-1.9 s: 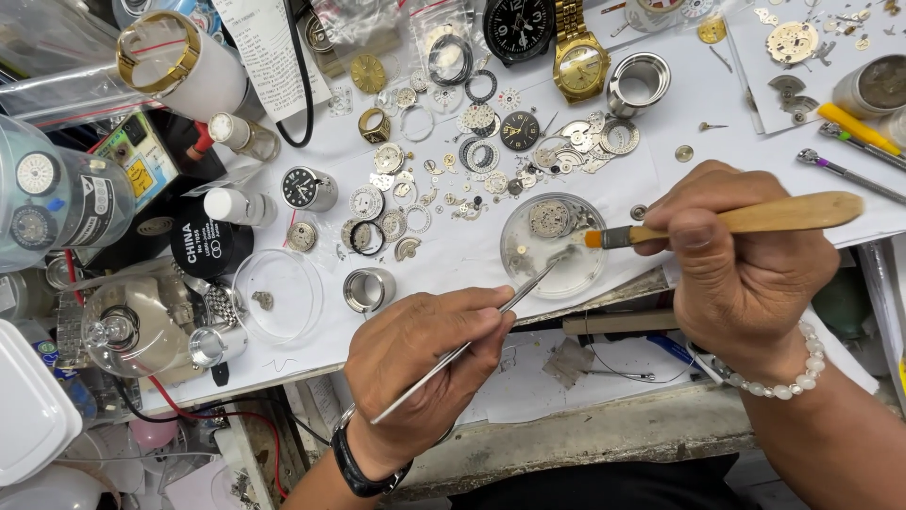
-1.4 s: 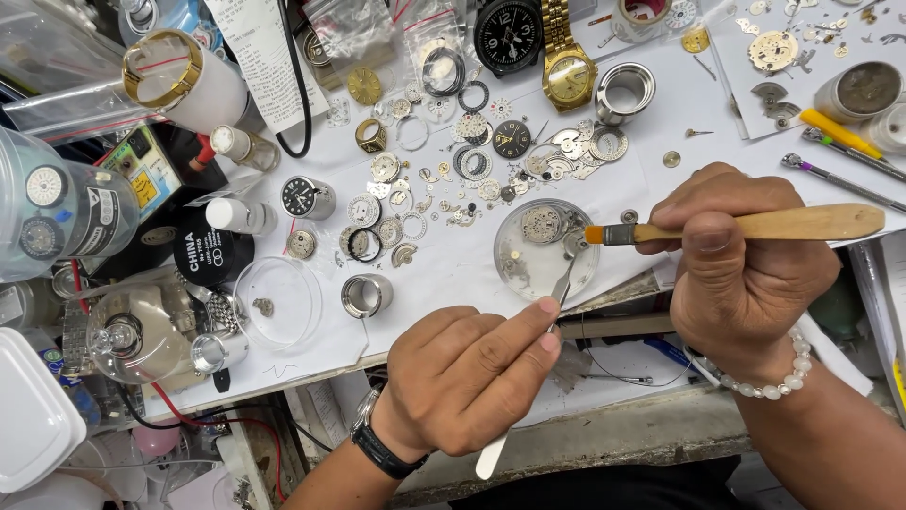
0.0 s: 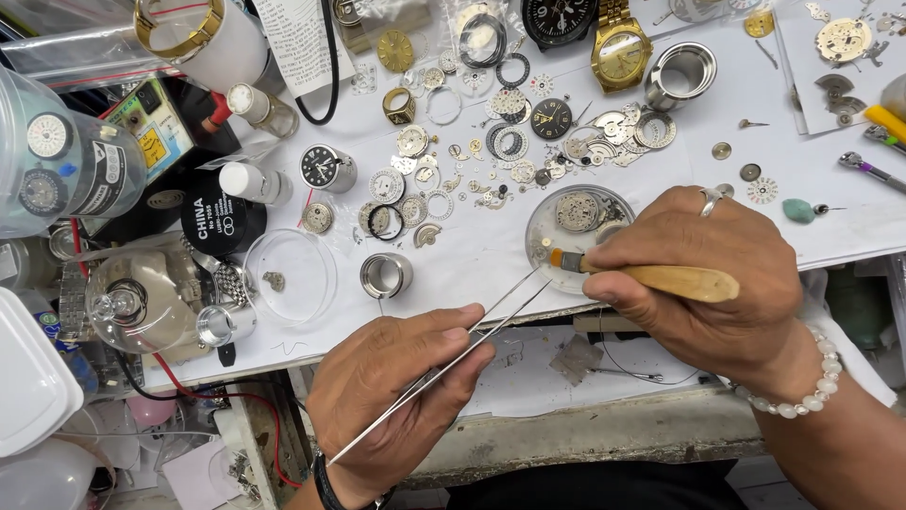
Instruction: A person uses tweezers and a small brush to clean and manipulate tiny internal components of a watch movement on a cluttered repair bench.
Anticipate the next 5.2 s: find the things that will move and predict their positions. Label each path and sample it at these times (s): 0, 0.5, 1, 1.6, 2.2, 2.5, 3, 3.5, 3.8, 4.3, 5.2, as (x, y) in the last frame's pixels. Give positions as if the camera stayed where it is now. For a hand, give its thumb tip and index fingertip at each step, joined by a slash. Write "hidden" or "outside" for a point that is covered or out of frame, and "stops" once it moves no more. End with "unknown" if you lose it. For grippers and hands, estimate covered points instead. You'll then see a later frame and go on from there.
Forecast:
metal tweezers: (440, 368) (467, 351) (498, 336) (496, 337) (497, 335) (469, 366) (484, 349) (506, 337) stops
wooden-handled brush with orange bristles: (644, 273) (718, 242) (716, 232) (674, 239) (681, 244) (667, 262) (704, 243) stops
left hand: (488, 346)/(462, 338) (515, 333)/(495, 320) (537, 316)/(531, 304) (537, 316)/(528, 307) (538, 314)/(530, 306) (519, 338)/(500, 333) (527, 323)/(513, 316) (545, 315)/(537, 305) (543, 310)/(538, 300) (536, 308)/(531, 302) (543, 312)/(535, 303)
right hand: (586, 290)/(595, 262) (672, 235)/(654, 233) (678, 225)/(654, 225) (631, 243)/(625, 233) (640, 246)/(633, 242) (609, 271)/(611, 251) (649, 239)/(640, 236) (659, 231)/(647, 232) stops

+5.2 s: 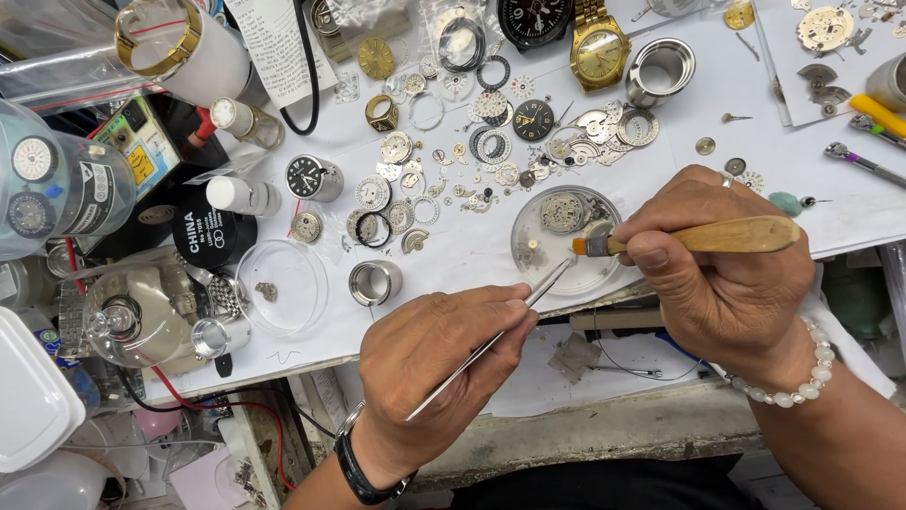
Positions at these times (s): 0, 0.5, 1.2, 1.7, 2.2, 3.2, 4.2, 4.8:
metal tweezers: (488, 341) (488, 342) (441, 368) (448, 373) (444, 377) (443, 382) (464, 354) (442, 359)
wooden-handled brush with orange bristles: (685, 239) (662, 253) (640, 264) (647, 263) (637, 264) (634, 270) (661, 253) (622, 260)
left hand: (528, 316)/(518, 307) (528, 311)/(522, 306) (489, 335)/(470, 329) (496, 333)/(479, 330) (489, 336)/(473, 331) (491, 340)/(474, 336) (502, 319)/(494, 312) (488, 320)/(471, 315)
right hand: (639, 236)/(630, 233) (612, 258)/(612, 255) (583, 277)/(590, 252) (593, 263)/(601, 262) (579, 276)/(588, 267) (575, 278)/(588, 266) (607, 253)/(608, 237) (568, 273)/(574, 246)

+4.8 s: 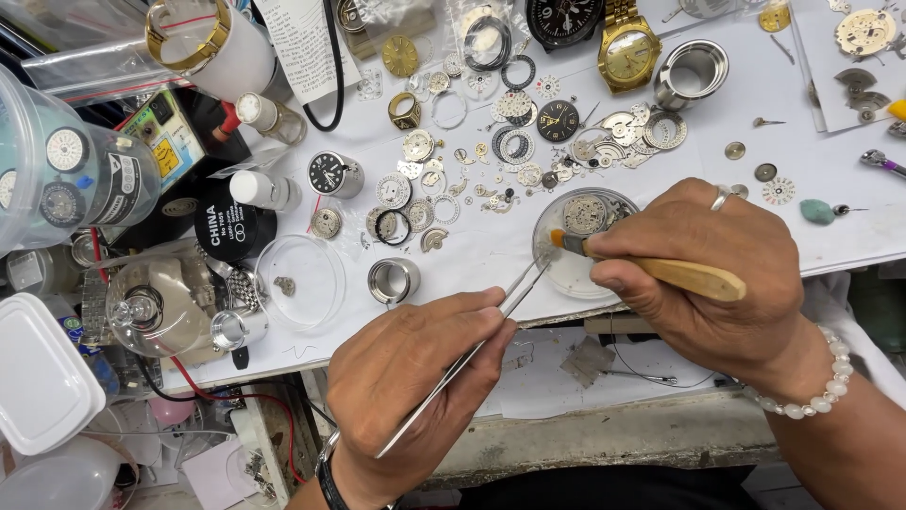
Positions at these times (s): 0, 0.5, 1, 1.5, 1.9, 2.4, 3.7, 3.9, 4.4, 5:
metal tweezers: (464, 358) (484, 352) (510, 365) (527, 366) (539, 377) (557, 386) (509, 304) (486, 243) (485, 232) (501, 333)
wooden-handled brush with orange bristles: (648, 264) (692, 254) (673, 253) (676, 259) (704, 240) (668, 241) (713, 236) (670, 266) (681, 264) (733, 242)
left hand: (511, 320)/(495, 315) (527, 320)/(517, 312) (522, 342)/(537, 330) (540, 341)/(555, 335) (559, 353)/(555, 355) (589, 368)/(566, 381) (563, 301)/(540, 267) (540, 250)/(509, 223) (532, 236)/(499, 217) (554, 329)/(536, 304)
right hand: (593, 275)/(598, 248) (637, 248)/(634, 240) (632, 251)/(628, 240) (632, 252)/(626, 253) (652, 241)/(646, 234) (620, 258)/(620, 253) (666, 252)/(655, 243) (614, 281)/(620, 265) (626, 273)/(627, 258) (684, 238)/(674, 241)

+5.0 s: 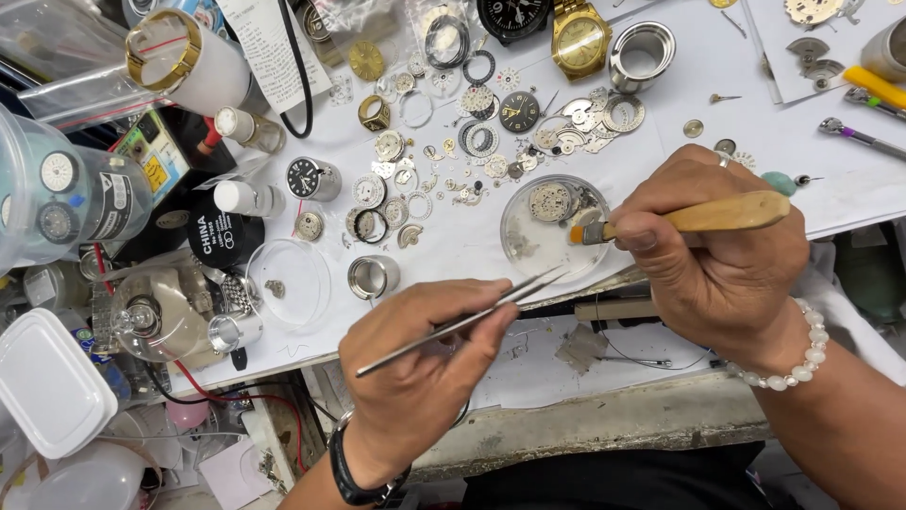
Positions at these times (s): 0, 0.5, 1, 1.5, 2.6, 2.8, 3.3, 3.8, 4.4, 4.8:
metal tweezers: (460, 322) (476, 327) (478, 325) (481, 327) (412, 373) (438, 370) (444, 339) (461, 332) stops
wooden-handled brush with orange bristles: (679, 221) (681, 222) (683, 224) (630, 255) (625, 235) (619, 238) (669, 227) (648, 255) (613, 259) (657, 235)
left hand: (512, 315)/(491, 292) (526, 305)/(507, 297) (525, 301)/(510, 296) (527, 303)/(512, 299) (461, 338)/(435, 338) (486, 338)/(464, 335) (492, 309)/(467, 299) (502, 295)/(486, 294) (504, 295)/(488, 298) (507, 304)/(484, 285)
right hand: (631, 220)/(628, 224) (632, 223)/(628, 227) (637, 226)/(625, 231) (582, 278)/(592, 265) (570, 240)/(578, 231) (567, 244)/(574, 232) (618, 226)/(612, 227) (581, 274)/(591, 255) (557, 278)/(573, 265) (596, 243)/(606, 236)

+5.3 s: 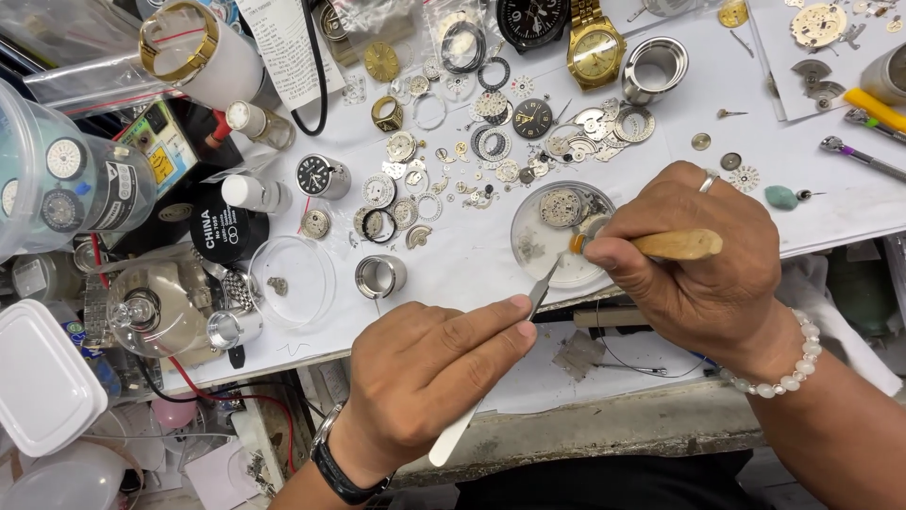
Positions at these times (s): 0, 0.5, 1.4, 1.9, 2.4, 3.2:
metal tweezers: (498, 358) (520, 372) (537, 362) (511, 354) (461, 258) (471, 300)
wooden-handled brush with orange bristles: (646, 245) (648, 250) (637, 232) (679, 230) (649, 264) (709, 232)
left hand: (515, 338)/(528, 327) (535, 345)/(542, 336) (557, 339)/(553, 339) (536, 335)/(546, 325) (507, 253)/(483, 256) (513, 302)/(501, 267)
right hand: (594, 246)/(600, 244) (595, 259)/(603, 242) (588, 243)/(591, 236) (639, 240)/(623, 238) (592, 285)/(596, 266) (682, 226)/(650, 230)

